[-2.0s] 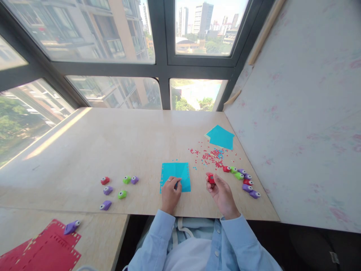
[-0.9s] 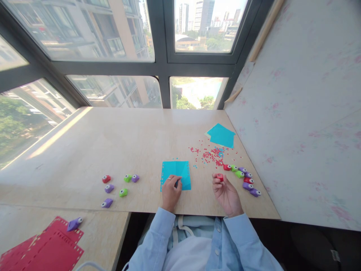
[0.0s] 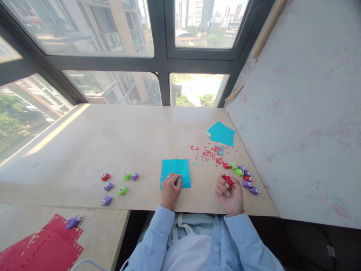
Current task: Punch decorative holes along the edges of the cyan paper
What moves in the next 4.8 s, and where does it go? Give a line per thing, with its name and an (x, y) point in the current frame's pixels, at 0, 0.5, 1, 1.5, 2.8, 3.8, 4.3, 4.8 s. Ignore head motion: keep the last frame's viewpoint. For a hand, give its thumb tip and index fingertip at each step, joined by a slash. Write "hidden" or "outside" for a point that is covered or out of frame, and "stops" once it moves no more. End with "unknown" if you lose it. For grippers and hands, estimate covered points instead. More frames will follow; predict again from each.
red craft punch: (228, 181) (225, 183) (223, 182) (215, 184) (215, 178) stops
right hand: (229, 177)/(226, 177) (225, 178)/(222, 179) (224, 178)/(221, 180) (218, 181)/(213, 181) (214, 182)/(213, 171) (218, 184)/(220, 175) (213, 178)/(214, 174) (214, 180)/(213, 177)

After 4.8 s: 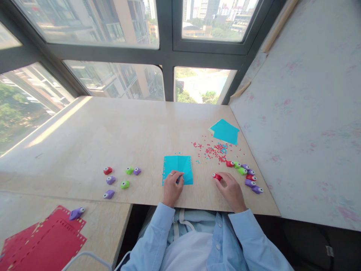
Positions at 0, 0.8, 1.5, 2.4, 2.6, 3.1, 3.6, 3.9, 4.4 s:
red craft punch: (217, 177) (215, 178) (212, 176) (216, 175) (216, 174) (215, 176) (200, 171) (196, 171) (195, 171)
right hand: (217, 178)/(216, 174) (214, 180)/(214, 174) (216, 176)/(213, 171) (221, 174)/(214, 169) (221, 174)/(213, 169) (218, 177)/(214, 172) (199, 173)/(197, 169) (195, 173)/(192, 168) (195, 172)/(191, 168)

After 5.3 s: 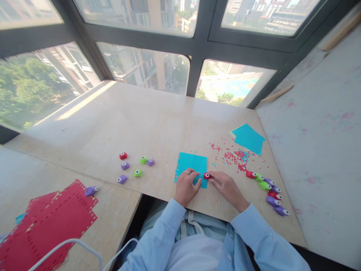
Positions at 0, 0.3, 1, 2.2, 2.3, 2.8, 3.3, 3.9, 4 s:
red craft punch: (207, 175) (206, 176) (206, 176) (207, 176) (207, 176) (207, 176) (233, 171) (217, 174) (217, 178)
right hand: (210, 179)/(205, 174) (210, 179)/(205, 174) (205, 174)/(210, 177) (208, 176)/(211, 180) (207, 176)/(211, 179) (208, 176)/(208, 170) (230, 172)/(228, 170) (217, 177)/(214, 171) (217, 180)/(214, 176)

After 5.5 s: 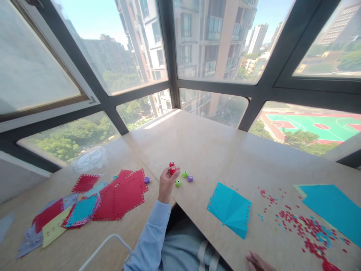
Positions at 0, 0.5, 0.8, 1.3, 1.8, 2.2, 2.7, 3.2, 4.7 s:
red craft punch: (172, 169) (183, 159) stops
red craft punch: (329, 266) (329, 266) (329, 266) (329, 266) (329, 266) (326, 264) outside (317, 270) outside
left hand: (180, 170)/(176, 170) (187, 163)/(185, 161) (186, 163)/(185, 161) (231, 198)/(232, 195) (242, 224)/(243, 227) (242, 223)/(242, 225) stops

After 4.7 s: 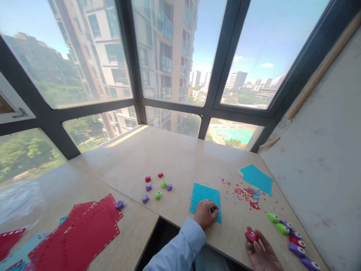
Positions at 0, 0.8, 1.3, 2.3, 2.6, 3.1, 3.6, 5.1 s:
red craft punch: (252, 236) (251, 230) (250, 226) (228, 211) (226, 211) (221, 211) (192, 200) (190, 201)
cyan paper with punched edges: (206, 202) (206, 202) (206, 202) (206, 202) (206, 202) (206, 202) (206, 201) (212, 209)
left hand: (216, 210)/(219, 211) (216, 210)/(219, 211) (216, 213)/(219, 209) (219, 210)/(219, 206) (221, 210)/(220, 208) (227, 219)/(222, 209) (193, 196)/(193, 192) (196, 203)/(194, 198)
right hand: (257, 241)/(256, 233) (257, 235)/(255, 225) (251, 231)/(251, 222) (228, 214)/(227, 207) (226, 215)/(228, 209) (223, 216)/(224, 209) (218, 217)/(218, 208) (229, 208)/(228, 204)

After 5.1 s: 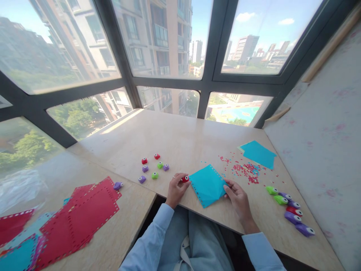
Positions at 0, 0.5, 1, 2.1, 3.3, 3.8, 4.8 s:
red craft punch: (185, 179) (191, 184) (191, 183) (191, 185) (193, 186) stops
cyan paper with punched edges: (208, 185) (210, 185) (214, 174) (211, 178) (211, 176) stops
left hand: (190, 181)/(189, 177) (195, 187)/(196, 180) (193, 186)/(193, 178) (195, 190)/(194, 183) (192, 190)/(197, 182) (193, 190)/(196, 182) (198, 184)/(191, 189)
right hand: (225, 184)/(225, 180) (222, 182)/(218, 179) (219, 178)/(216, 173) (216, 182)/(215, 177) (215, 179)/(218, 182) stops

